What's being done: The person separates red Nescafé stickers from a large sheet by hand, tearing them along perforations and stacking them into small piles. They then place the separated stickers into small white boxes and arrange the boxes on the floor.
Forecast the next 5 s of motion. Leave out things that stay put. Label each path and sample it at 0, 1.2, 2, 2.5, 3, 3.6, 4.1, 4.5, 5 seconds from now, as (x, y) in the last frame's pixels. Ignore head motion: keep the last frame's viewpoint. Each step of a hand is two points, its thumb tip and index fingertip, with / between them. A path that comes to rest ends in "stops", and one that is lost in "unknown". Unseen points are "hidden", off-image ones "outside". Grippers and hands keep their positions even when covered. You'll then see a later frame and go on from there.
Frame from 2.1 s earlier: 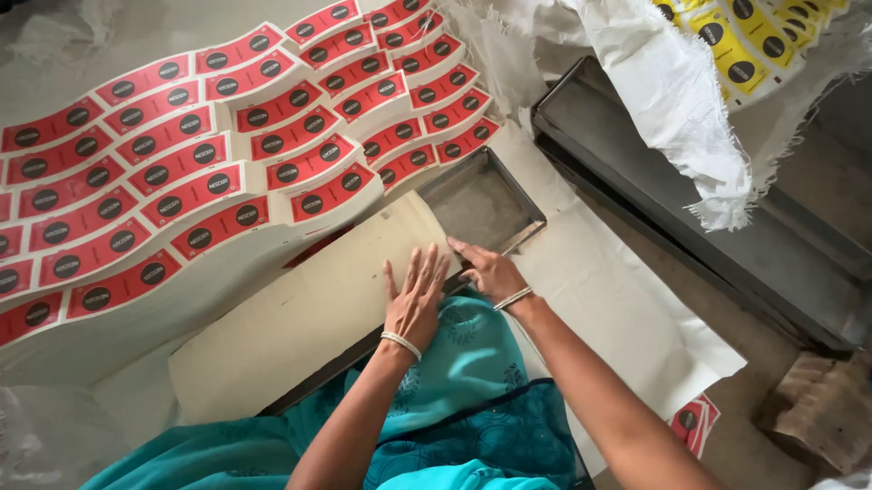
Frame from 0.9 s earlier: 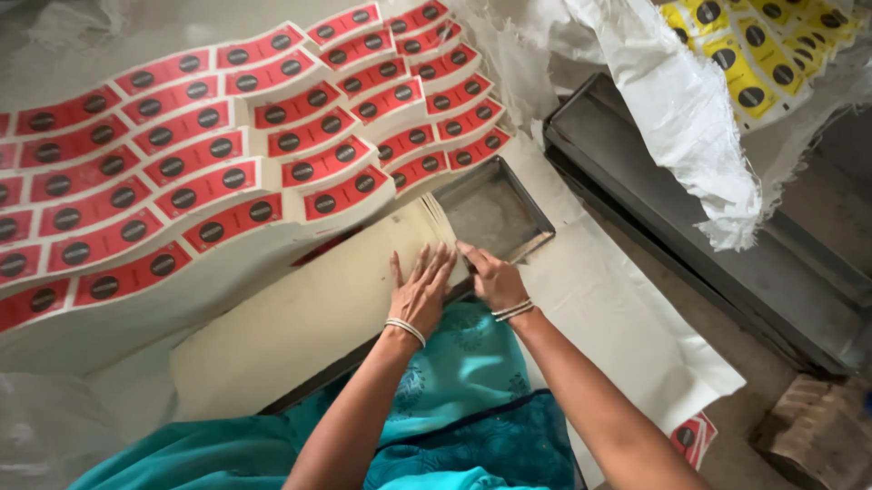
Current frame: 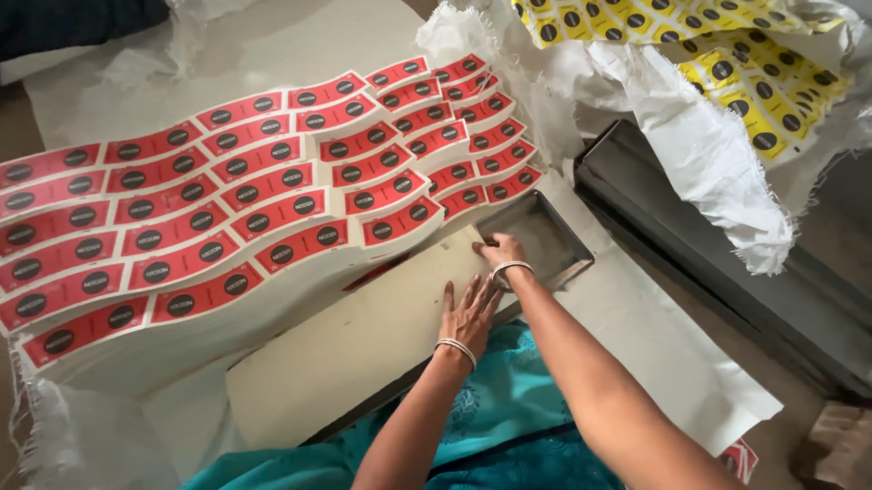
bundle of red Nescafé stickers: (281, 215) (281, 215) (281, 215) (301, 190) (277, 175) (288, 196) (383, 186) (339, 221) (328, 234)
left hand: (480, 320)/(499, 286) (75, 289)/(22, 297) (106, 293)/(64, 296) (273, 186)/(300, 156) (333, 164)/(341, 144) (300, 245)/(257, 192) (293, 252)/(247, 201) (290, 253)/(252, 199) (292, 269)/(262, 202)
right hand: (474, 244)/(482, 241) (456, 232)/(459, 221) (363, 183)/(373, 196) (343, 204)/(361, 186) (324, 208)/(339, 188) (306, 228)/(331, 203) (411, 191)/(411, 191) (343, 233)/(340, 225) (356, 263)/(334, 223)

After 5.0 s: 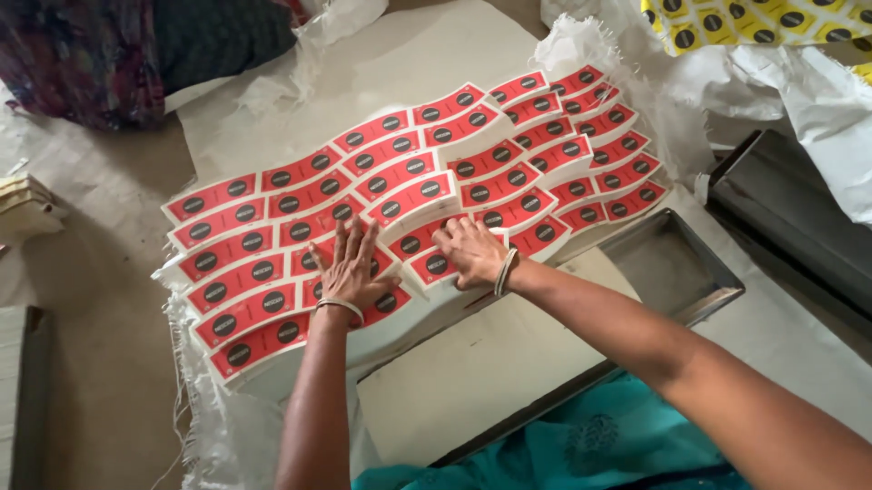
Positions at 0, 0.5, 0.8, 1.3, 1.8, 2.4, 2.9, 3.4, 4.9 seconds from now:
bundle of red Nescafé stickers: (452, 259) (442, 255) (448, 250) (449, 259) (443, 257) (451, 279) (463, 316) (717, 335) (739, 390)
left hand: (400, 288)/(372, 221) (398, 283)/(373, 222) (398, 292)/(373, 223) (400, 296)/(373, 223) (401, 296)/(375, 224) (403, 294)/(375, 222) (405, 293)/(376, 222) (395, 293)/(374, 222) (419, 307)/(399, 246)
right hand: (462, 281)/(439, 241) (454, 288)/(449, 248) (443, 265)/(437, 246) (438, 262)/(431, 245) (450, 273)/(426, 231) (468, 296)/(435, 246) (456, 329)/(456, 297) (704, 349)/(731, 338) (747, 380)/(738, 376)

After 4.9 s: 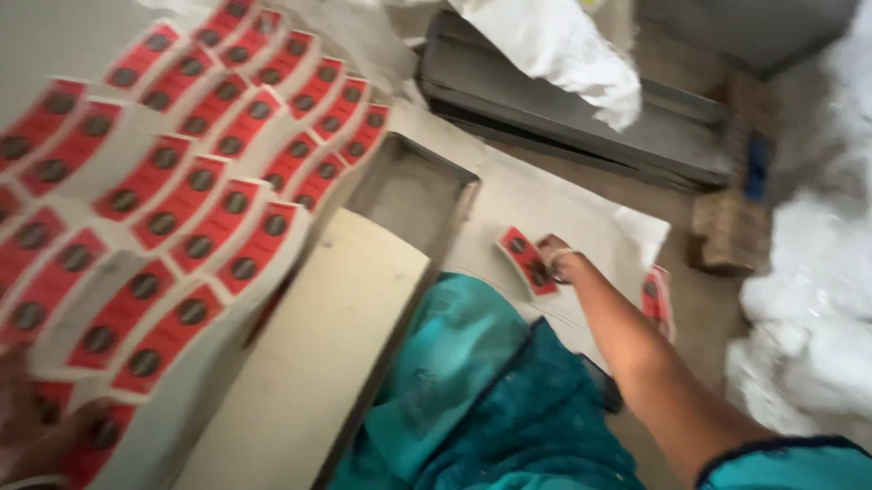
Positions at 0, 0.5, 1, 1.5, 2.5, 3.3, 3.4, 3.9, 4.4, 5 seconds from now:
bundle of red Nescafé stickers: (526, 261) hidden hidden hidden hidden (544, 253) stops
bundle of red Nescafé stickers: (75, 147) (75, 147) (75, 147) (76, 100) (42, 80) (163, 129) (210, 124) (315, 190) (481, 417) (525, 448)
left hand: (198, 368)/(125, 319) (84, 351)/(42, 315) (11, 155)/outside (67, 123)/(16, 89) (108, 62)/(102, 91) (118, 166)/(27, 124) (115, 164)/(24, 124) (259, 241)/(283, 213) (427, 428)/(422, 406) (479, 449)/(465, 426)
right hand: (532, 248)/(527, 248) (316, 141)/(317, 123) (143, 95)/(176, 96) (97, 77)/(134, 77) (71, 112)/(71, 96) (186, 85)/(186, 78) (247, 92)/(248, 84) (388, 179)/(379, 172) (543, 380)/(532, 367) (545, 426)/(543, 348)

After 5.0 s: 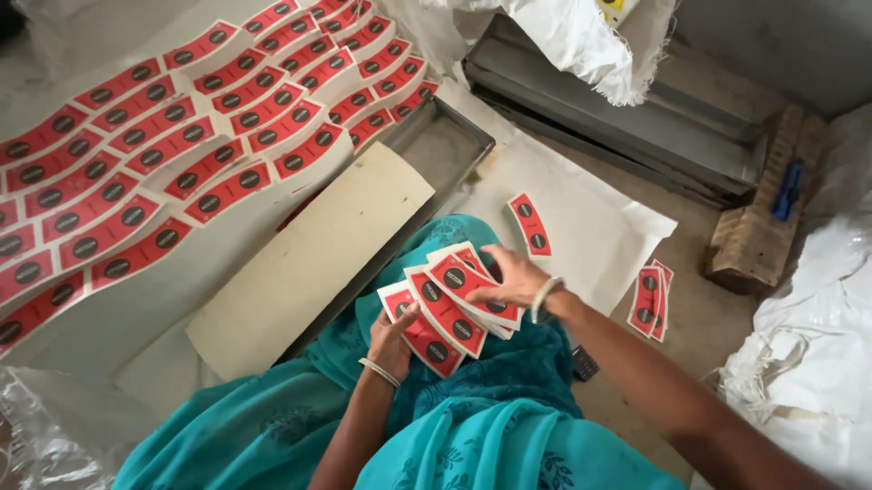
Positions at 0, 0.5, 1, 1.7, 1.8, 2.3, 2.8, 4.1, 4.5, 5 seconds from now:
bundle of red Nescafé stickers: (450, 306) (449, 302) (429, 280) (398, 297) (406, 294) (431, 328) (490, 310) (588, 246) (609, 240) (597, 251)
left hand: (416, 306)/(412, 298) (426, 309)/(425, 302) (363, 294)/(364, 286) (327, 295)/(355, 280) (345, 284)/(376, 271) (403, 298)/(419, 287) (492, 320)/(480, 296) (500, 297)/(503, 258) stops
right hand: (473, 301)/(487, 249) (456, 288)/(466, 279) (492, 243)/(460, 234) (411, 305)/(404, 278) (404, 298)/(399, 265) (424, 288)/(429, 263) (496, 306)/(475, 242) (596, 255)/(589, 234) (586, 246)/(584, 232) (610, 260)/(609, 247)

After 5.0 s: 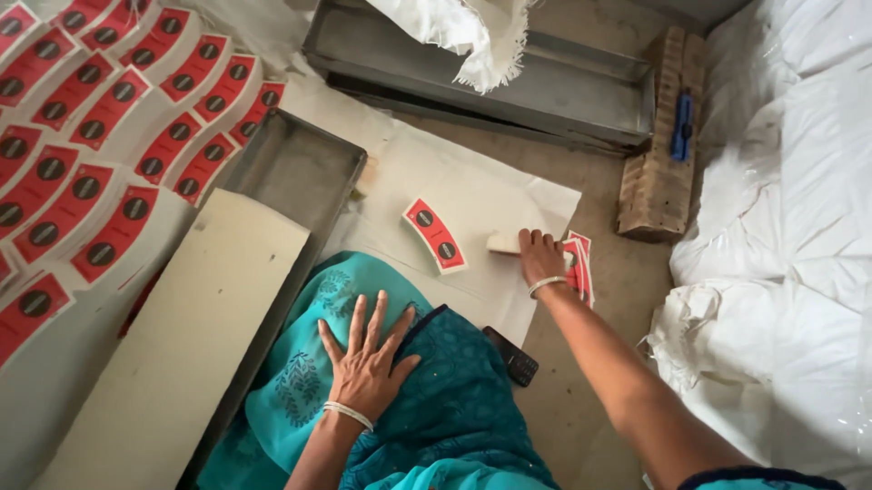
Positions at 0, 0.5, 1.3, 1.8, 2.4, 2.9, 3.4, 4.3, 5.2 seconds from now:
bundle of red Nescafé stickers: (435, 235) (435, 235) (435, 235) (435, 235) (435, 235) (437, 236) (437, 235) (445, 219) (472, 230)
bundle of red Nescafé stickers: (518, 245) (511, 238) (511, 233) (477, 233) (448, 231) (447, 235) (449, 232) (450, 233) (470, 246)
left hand: (419, 356)/(411, 312) (419, 357)/(411, 313) (419, 356)/(410, 310) (418, 357)/(410, 313) (414, 339)/(410, 297) (443, 246)/(438, 241) (425, 243)/(427, 244) (394, 239)/(393, 238) (445, 273)/(449, 209)
right hand: (533, 252)/(529, 238) (504, 253)/(516, 225) (510, 238)/(511, 227) (482, 222)/(477, 225) (445, 232)/(450, 220) (445, 233)/(452, 215) (439, 231)/(456, 235) (459, 261)/(468, 213) (512, 250)/(519, 242)

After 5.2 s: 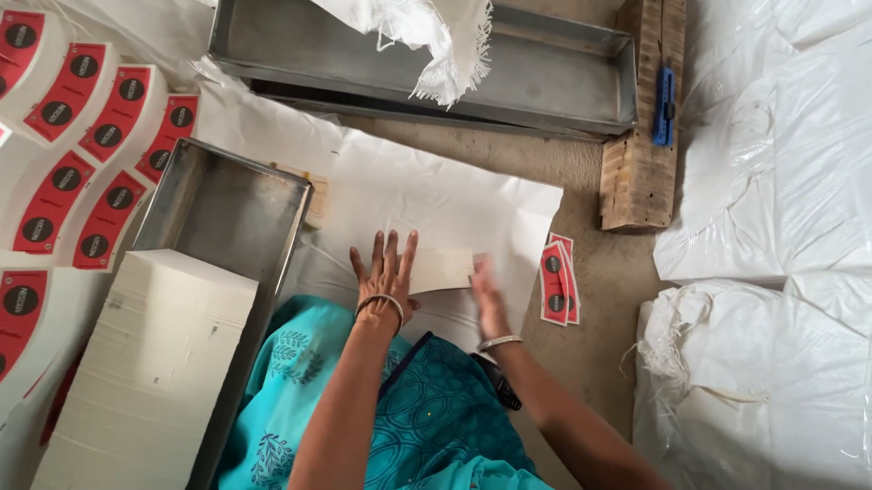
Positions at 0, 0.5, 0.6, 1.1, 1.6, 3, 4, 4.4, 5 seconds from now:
bundle of red Nescafé stickers: (440, 269) (434, 272) (433, 272) (427, 278) (413, 273) (411, 267) (368, 288) (120, 266) (126, 296)
bundle of red Nescafé stickers: (440, 269) (435, 271) (435, 271) (429, 273) (416, 267) (419, 262) (396, 253) (185, 225) (196, 251)
left hand: (414, 306)/(412, 234) (409, 301)/(412, 236) (406, 301)/(411, 237) (421, 300)/(414, 223) (387, 254)/(327, 212) (417, 288)/(403, 217) (294, 381)/(261, 357) (281, 398)/(254, 377) (199, 299)/(164, 267)
right hand: (487, 271)/(495, 253) (487, 253)/(485, 238) (478, 250)/(480, 230) (425, 306)/(436, 249) (445, 291)/(444, 246) (425, 290)/(429, 239) (400, 279)/(418, 227) (206, 254)/(205, 189) (255, 295)/(206, 217)

